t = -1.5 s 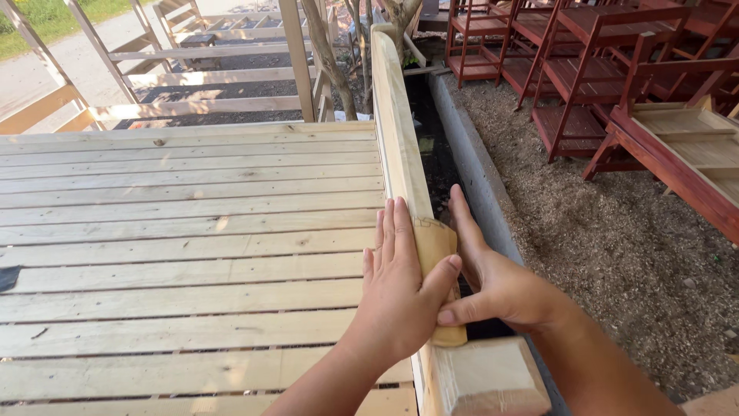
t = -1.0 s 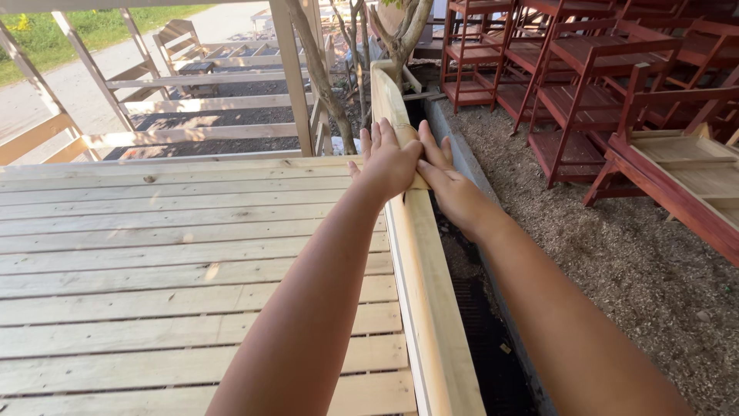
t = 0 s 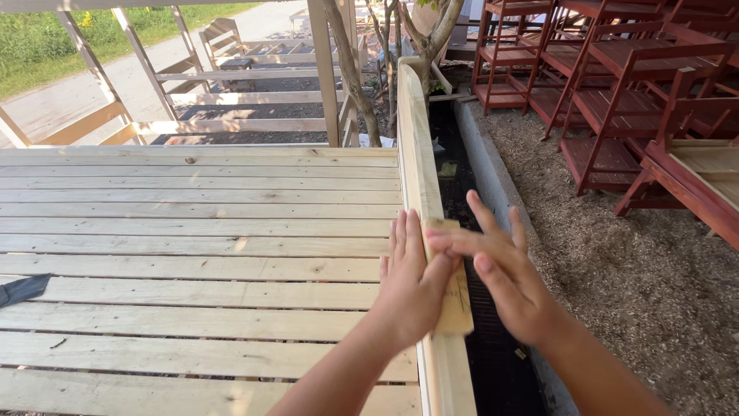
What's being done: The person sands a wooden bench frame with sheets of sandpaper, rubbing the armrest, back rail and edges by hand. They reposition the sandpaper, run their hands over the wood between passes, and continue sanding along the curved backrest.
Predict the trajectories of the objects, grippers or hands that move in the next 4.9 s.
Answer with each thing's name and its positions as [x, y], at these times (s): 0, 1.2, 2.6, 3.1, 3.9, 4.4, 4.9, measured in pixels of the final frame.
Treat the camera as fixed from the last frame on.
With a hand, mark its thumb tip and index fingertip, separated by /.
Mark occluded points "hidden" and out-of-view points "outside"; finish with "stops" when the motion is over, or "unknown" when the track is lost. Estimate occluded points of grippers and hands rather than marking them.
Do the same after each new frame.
folded yellow sandpaper sheet: [453, 289] [462, 338] [459, 342] [432, 180] [442, 279] [437, 257] hidden
left hand: [448, 253]/[406, 214] [451, 308]/[418, 260] [450, 305]/[416, 257] [435, 138]/[411, 123] [437, 249]/[409, 220] [453, 291]/[402, 217] [432, 182]/[434, 128]
right hand: [479, 258]/[436, 244] [462, 360]/[442, 309] [459, 341]/[441, 306] [434, 163]/[420, 148] [447, 274]/[427, 248] [523, 287]/[494, 240] [515, 308]/[483, 275]

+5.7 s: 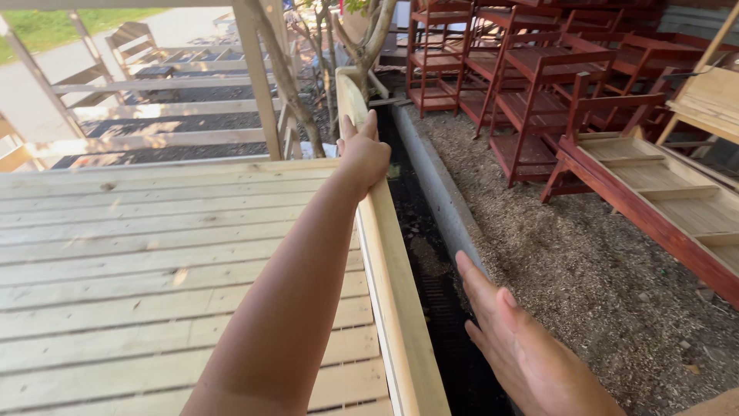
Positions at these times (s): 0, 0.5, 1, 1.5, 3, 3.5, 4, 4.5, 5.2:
folded yellow sandpaper sheet: hidden hidden [373, 197] [373, 197] [380, 210] [386, 226] [392, 236] [406, 311] [417, 316]
left hand: [389, 138]/[376, 85] [402, 290]/[384, 218] [381, 213]/[358, 161] [380, 220]/[354, 167] [386, 234]/[363, 177] [392, 247]/[370, 189] [405, 235]/[371, 182] [397, 276]/[386, 221] [410, 275]/[399, 216]
right hand: [510, 286]/[463, 266] [473, 304]/[439, 254] [453, 309]/[431, 260] [439, 319]/[426, 262] [538, 380]/[502, 294] [570, 405]/[507, 319] [582, 342]/[500, 277] [445, 256]/[406, 239] [448, 207]/[411, 201]

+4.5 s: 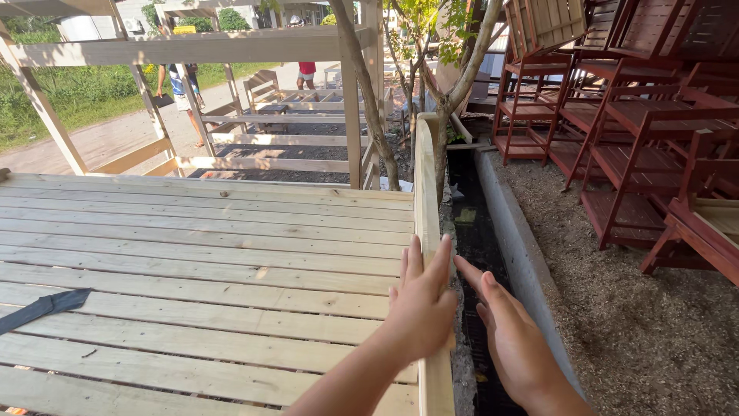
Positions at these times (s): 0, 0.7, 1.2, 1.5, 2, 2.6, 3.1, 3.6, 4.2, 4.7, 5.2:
folded yellow sandpaper sheet: [450, 335] [459, 338] hidden hidden hidden [541, 392] outside outside outside outside outside
left hand: [446, 298]/[441, 245] [456, 296]/[453, 240] [451, 145]/[442, 114] [463, 171]/[454, 136] [501, 339]/[491, 288] [559, 415]/[533, 326] outside/[582, 378] outside [585, 365]/[569, 327] [562, 352]/[553, 331] [572, 352]/[549, 323]
right hand: [493, 281]/[458, 264] [501, 235]/[467, 230] [519, 269]/[502, 269] [563, 309]/[521, 293] [577, 351]/[515, 326] [693, 395]/[542, 328] outside/[623, 380] outside outside outside outside

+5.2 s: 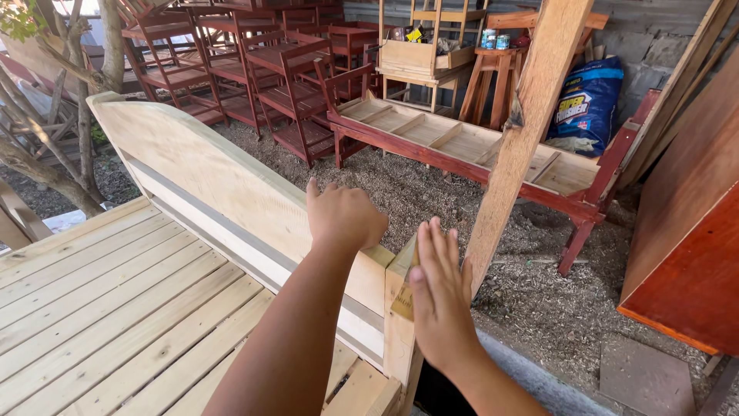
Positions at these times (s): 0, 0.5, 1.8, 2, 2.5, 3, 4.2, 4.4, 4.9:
folded yellow sandpaper sheet: [405, 295] [436, 250] [443, 232] [444, 229] hidden hidden [446, 237] [443, 311] [441, 226]
left hand: [384, 213]/[359, 209] [385, 207]/[360, 195] [392, 198]/[357, 191] [393, 195]/[360, 187] [386, 197]/[362, 193] [384, 203]/[360, 204] [386, 204]/[362, 196] [383, 202]/[361, 195] [381, 189]/[370, 192]
right hand: [422, 255]/[430, 216] [443, 229]/[441, 200] [409, 239]/[405, 226] [394, 241]/[392, 212] [433, 317]/[451, 282] [448, 295]/[433, 278] [491, 238]/[427, 236] [464, 265]/[434, 256] [419, 266]/[408, 232]

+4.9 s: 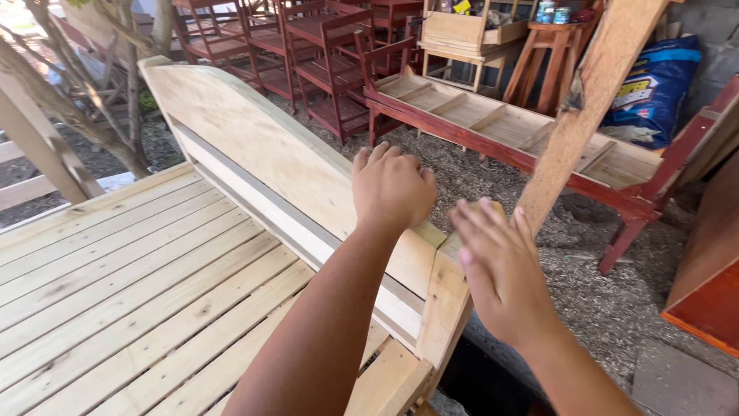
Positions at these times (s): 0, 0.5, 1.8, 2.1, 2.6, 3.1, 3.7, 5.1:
folded yellow sandpaper sheet: [491, 210] hidden hidden hidden [367, 221] [365, 225] hidden hidden
left hand: [426, 168]/[413, 170] [355, 173]/[363, 148] [382, 192]/[333, 166] [270, 101]/[234, 90] [422, 240]/[379, 207] [403, 238]/[368, 204] [341, 185]/[321, 153] [438, 265]/[385, 224]
right hand: [464, 250]/[454, 214] [390, 211]/[355, 175] [410, 157]/[380, 192] [418, 161]/[378, 201] [434, 150]/[386, 182] [424, 158]/[381, 190] [408, 183]/[379, 187] [409, 167]/[376, 183]

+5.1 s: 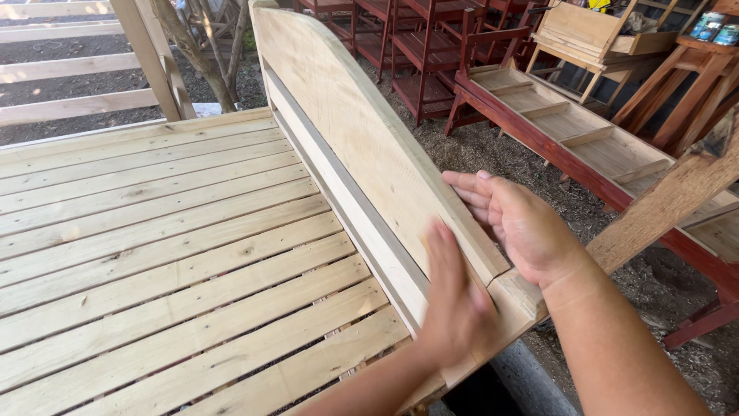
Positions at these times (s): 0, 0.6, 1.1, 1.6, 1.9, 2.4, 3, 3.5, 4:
folded yellow sandpaper sheet: hidden [432, 231] [432, 236] [423, 233] [427, 242] [434, 261] [447, 286] [460, 306] [465, 287]
left hand: [483, 285]/[439, 224] [419, 209]/[389, 182] [416, 217]/[391, 195] [407, 211]/[387, 194] [450, 273]/[422, 236] [422, 237]/[400, 205] [434, 253]/[404, 219] [441, 266]/[411, 231] [449, 261]/[412, 226]
right hand: [485, 172]/[443, 179] [494, 165]/[449, 176] [495, 165]/[452, 177] [446, 201]/[454, 187] [448, 202]/[453, 192] stops

